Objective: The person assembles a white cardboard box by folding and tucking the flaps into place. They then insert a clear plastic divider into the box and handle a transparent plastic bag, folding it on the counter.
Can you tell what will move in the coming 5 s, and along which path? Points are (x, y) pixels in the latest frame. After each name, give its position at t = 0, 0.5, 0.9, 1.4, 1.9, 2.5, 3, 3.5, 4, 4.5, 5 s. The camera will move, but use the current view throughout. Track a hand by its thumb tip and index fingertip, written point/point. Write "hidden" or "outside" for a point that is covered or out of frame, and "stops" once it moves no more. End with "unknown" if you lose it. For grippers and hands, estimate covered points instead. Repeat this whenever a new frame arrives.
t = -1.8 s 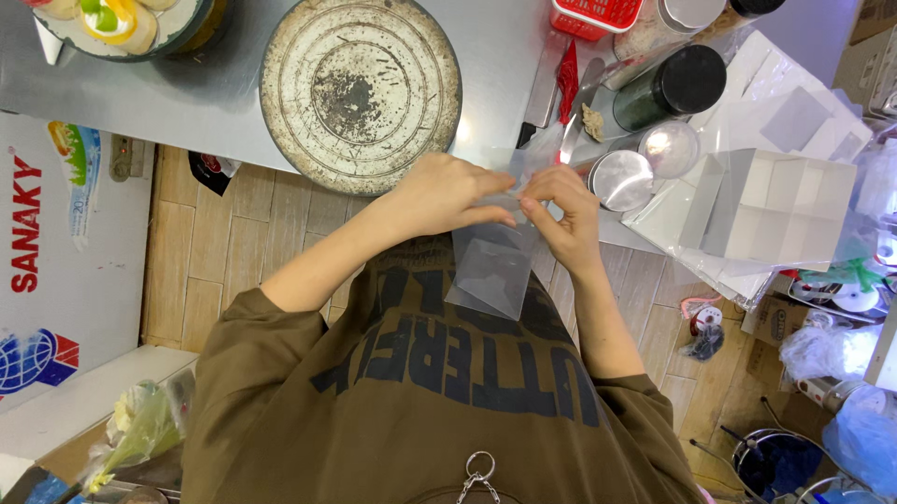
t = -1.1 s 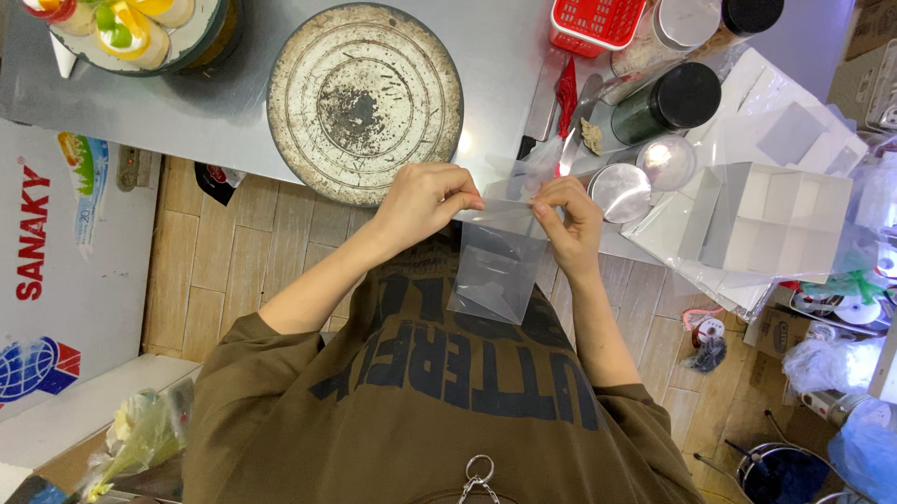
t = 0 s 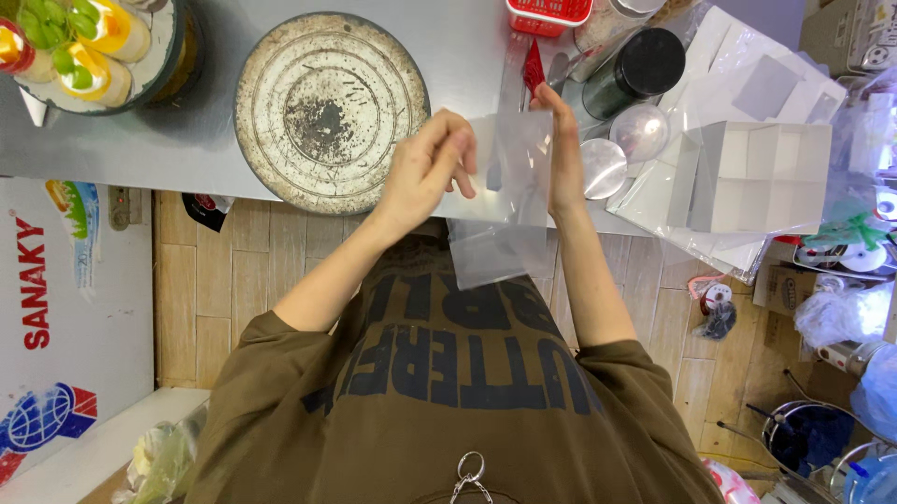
clear plastic folding box lid: (502, 196) (457, 137) (457, 148) (467, 139) (435, 162) (458, 152) (442, 156) (460, 175) (458, 213) (462, 178) (470, 105)
left hand: (460, 133)/(468, 147) (435, 105)/(428, 87) (449, 126)/(436, 62) (427, 92)/(467, 40) (464, 125)/(446, 36) (521, 219)/(529, 181) (503, 201)/(515, 161) (502, 210)/(533, 165) (530, 233)/(546, 176) (478, 150)/(501, 123) (543, 235)/(531, 193)
right hand: (569, 127)/(545, 98) (487, 179)/(514, 101) (523, 174)/(518, 109) (517, 144)/(565, 49) (484, 160)/(512, 86) (550, 163)/(566, 90) (502, 169)/(492, 138) (580, 141)/(567, 119) (606, 158)/(582, 141) (495, 267)/(547, 119) (560, 139)/(555, 86)

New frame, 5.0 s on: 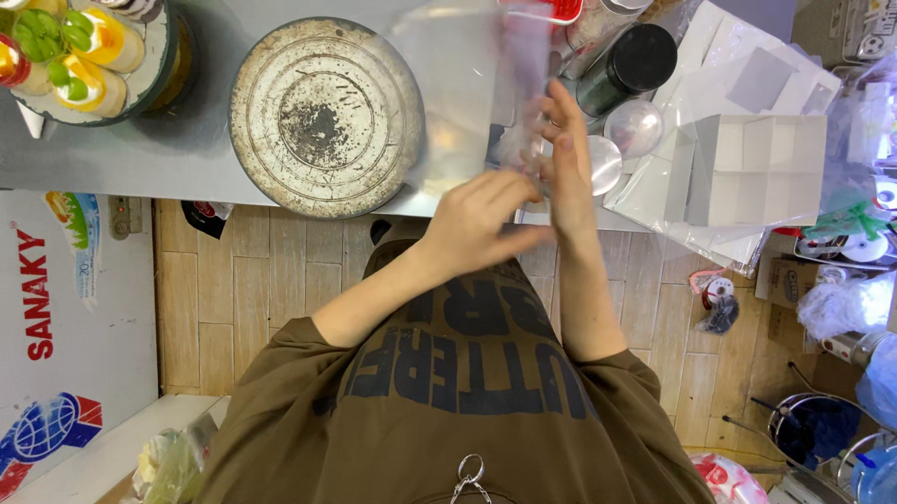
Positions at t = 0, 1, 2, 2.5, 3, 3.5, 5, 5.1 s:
clear plastic folding box lid: (474, 105) (485, 131) (459, 171) (478, 166) (471, 172) (481, 191) (498, 139) (499, 141)
left hand: (547, 235)/(535, 193) (499, 171)/(500, 180) (490, 235)/(485, 150) (476, 187)/(505, 177) (495, 195)/(509, 186) (515, 246)/(539, 150) (485, 167)/(478, 153) (484, 168)/(470, 156)
right hand: (564, 138)/(559, 85) (523, 150)/(519, 118) (549, 149)/(537, 112) (530, 185)/(521, 160) (537, 179)/(544, 149) (583, 137)/(577, 106) (510, 179)/(522, 163) (514, 178)/(526, 160)

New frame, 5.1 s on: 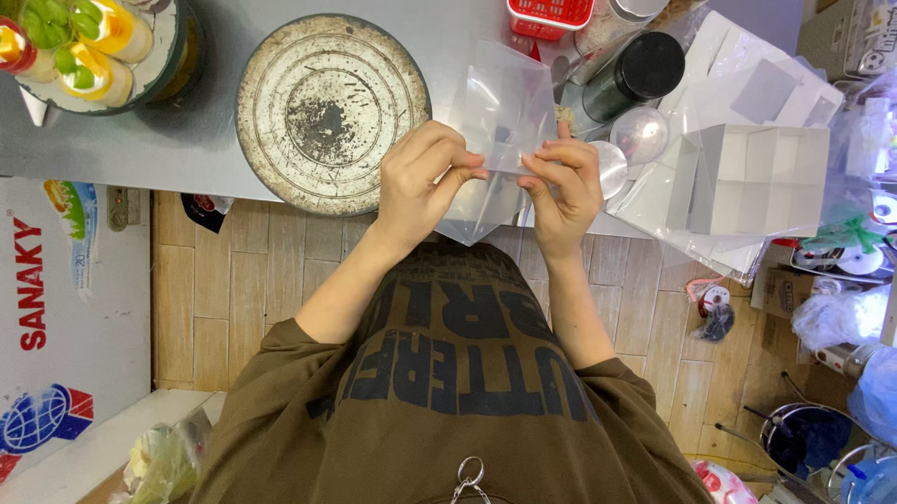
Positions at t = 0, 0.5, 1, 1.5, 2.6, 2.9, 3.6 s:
clear plastic folding box lid: (500, 140) (472, 119) (478, 90) (500, 145) (490, 124) (487, 126) (471, 171)
left hand: (485, 167)/(471, 155) (487, 176)/(477, 120) (502, 186)/(503, 95) (534, 234)/(543, 186) (500, 184)/(506, 129) (499, 183)/(506, 129) (505, 178)/(520, 172)
right hand: (515, 177)/(527, 160) (491, 184)/(528, 142) (513, 165)/(609, 116) (602, 137)/(603, 121) (548, 155)/(557, 100) (561, 162)/(562, 104) (539, 183)/(529, 146)

